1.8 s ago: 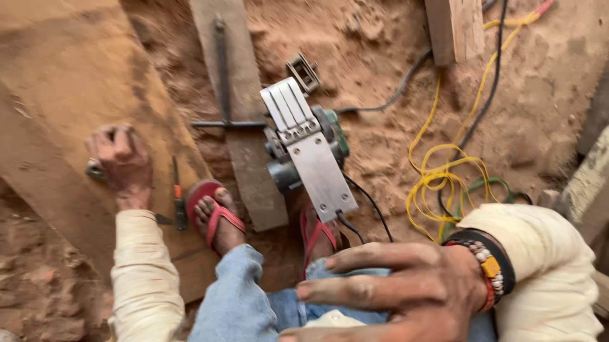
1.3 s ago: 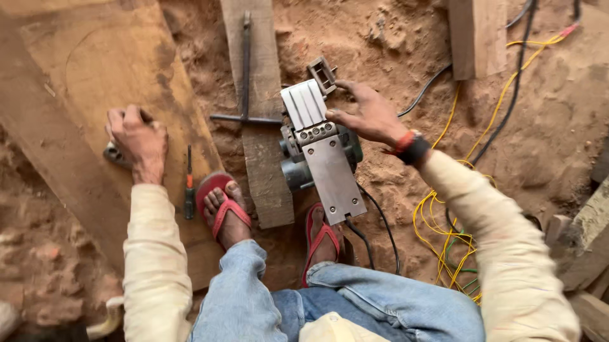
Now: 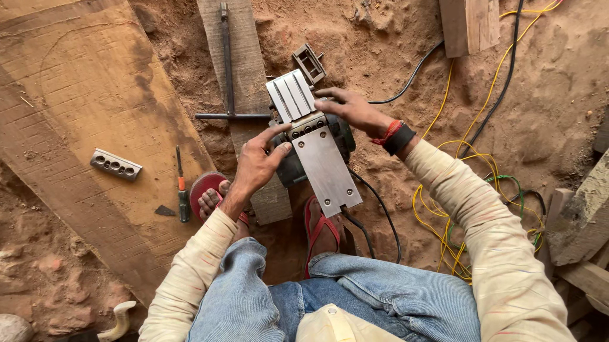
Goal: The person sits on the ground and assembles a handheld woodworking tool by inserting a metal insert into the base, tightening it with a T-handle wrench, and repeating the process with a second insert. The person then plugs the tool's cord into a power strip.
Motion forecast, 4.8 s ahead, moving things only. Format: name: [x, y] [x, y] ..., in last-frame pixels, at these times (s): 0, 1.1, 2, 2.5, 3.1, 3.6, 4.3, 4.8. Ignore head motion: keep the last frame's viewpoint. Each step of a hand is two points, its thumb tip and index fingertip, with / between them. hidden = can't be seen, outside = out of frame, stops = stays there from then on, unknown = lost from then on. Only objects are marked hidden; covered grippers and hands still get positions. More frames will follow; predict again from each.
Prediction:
green electric hand planer with silver sole: [311, 136] [310, 136] [312, 144] [314, 146] [315, 147] [315, 148] [312, 141] [314, 140]
left hand: [288, 145]/[288, 124] [284, 148]/[281, 130] [291, 168]/[290, 149] [295, 170]/[293, 154] [295, 171]/[294, 156] [296, 170]/[297, 158] [295, 167]/[295, 147] [254, 155]/[250, 156]
right hand: [316, 109]/[317, 94] [318, 117]/[319, 100] [328, 136]/[328, 118] [330, 140]/[330, 121] [332, 136]/[331, 121] [334, 145]/[331, 119] [326, 132]/[324, 105] [320, 128]/[322, 96]

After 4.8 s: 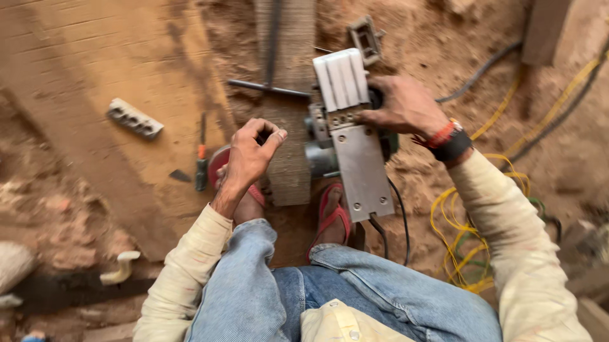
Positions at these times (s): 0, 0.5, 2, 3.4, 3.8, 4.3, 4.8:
metal blade clamp plate with holes: [135, 119] [135, 119] [135, 119] [139, 121] [282, 99] [334, 102] [342, 110]
left hand: [281, 132]/[276, 132] [191, 130]/[190, 121] [281, 137]/[286, 105] [160, 131]/[116, 86] [295, 116]/[250, 53] [348, 122]/[322, 67] [315, 103]/[312, 87]
right hand: [358, 116]/[367, 78] [358, 103]/[371, 78] [388, 83]/[378, 70] [410, 68]/[401, 57] [348, 112]/[337, 95] [346, 109]/[345, 98] [357, 93]/[359, 83]

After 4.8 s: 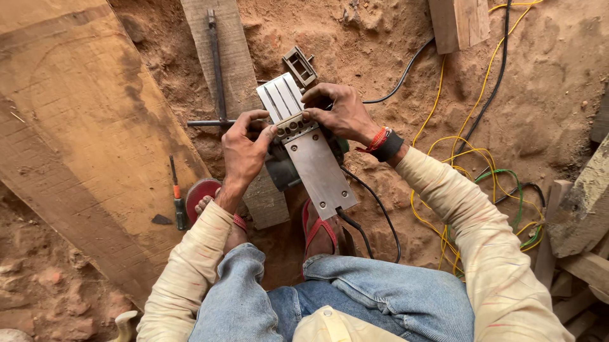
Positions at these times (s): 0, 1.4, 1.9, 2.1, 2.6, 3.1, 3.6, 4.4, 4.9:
left hand: [272, 127]/[266, 115] [285, 144]/[284, 136] [286, 145]/[285, 137] [287, 144]/[286, 136] [284, 144]/[285, 136] [285, 143]/[285, 136] [286, 145]/[287, 139] [281, 144]/[278, 137] [275, 146]/[271, 137]
right hand: [307, 111]/[306, 102] [315, 123]/[313, 94] stops

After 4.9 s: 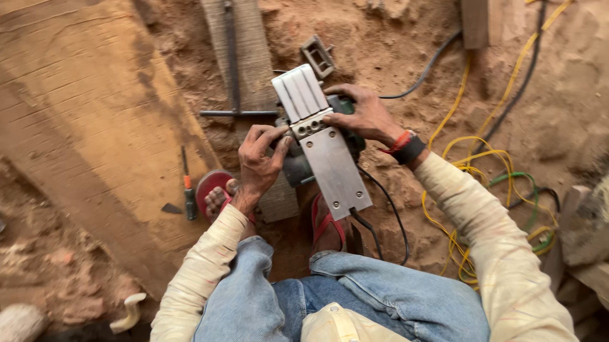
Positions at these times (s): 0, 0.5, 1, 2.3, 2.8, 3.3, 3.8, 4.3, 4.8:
bunch of small dark bolts: hidden [259, 144] hidden [364, 127] [371, 120] [374, 123] hidden hidden hidden
left hand: [287, 139]/[284, 129] [216, 147]/[209, 135] [260, 146]/[256, 141] [295, 133]/[295, 124] [297, 129]/[303, 127] [303, 131]/[302, 122] [297, 132]/[303, 127] [301, 130]/[292, 117] [299, 131]/[294, 111]
right hand: [326, 119]/[327, 93] [354, 87]/[349, 77] [366, 89]/[362, 78] [356, 111]/[349, 117] [367, 106]/[358, 98] [368, 107]/[358, 102] [344, 116]/[335, 111] [324, 133]/[319, 113] [324, 136]/[320, 112]

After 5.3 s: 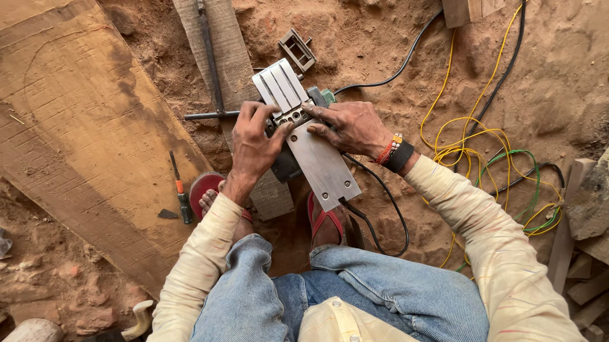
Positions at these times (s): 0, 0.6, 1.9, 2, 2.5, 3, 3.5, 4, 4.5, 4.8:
left hand: [289, 126]/[277, 112] [283, 123]/[288, 117] [287, 129]/[275, 122] [289, 124]/[287, 116] [274, 124]/[283, 107] [283, 126]/[274, 121] [282, 126]/[289, 124] [284, 125]/[276, 118] [284, 123]/[284, 120] [284, 122]/[277, 120]

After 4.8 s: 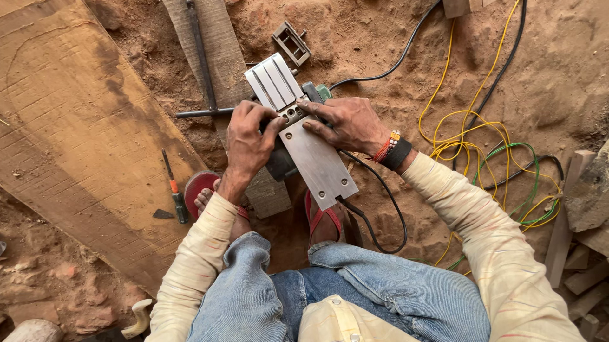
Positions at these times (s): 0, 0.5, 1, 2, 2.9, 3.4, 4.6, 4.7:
left hand: [279, 118]/[272, 116] [277, 119]/[282, 112] [315, 128]/[305, 115] [288, 112]/[291, 105] [292, 119]/[295, 110] [294, 112]/[284, 108] [287, 113]/[274, 103] [291, 114]/[280, 107]
right hand: [307, 125]/[300, 102] [307, 125]/[300, 104] [355, 57]/[324, 74] [306, 103]/[324, 78] [306, 107]/[321, 86] stops

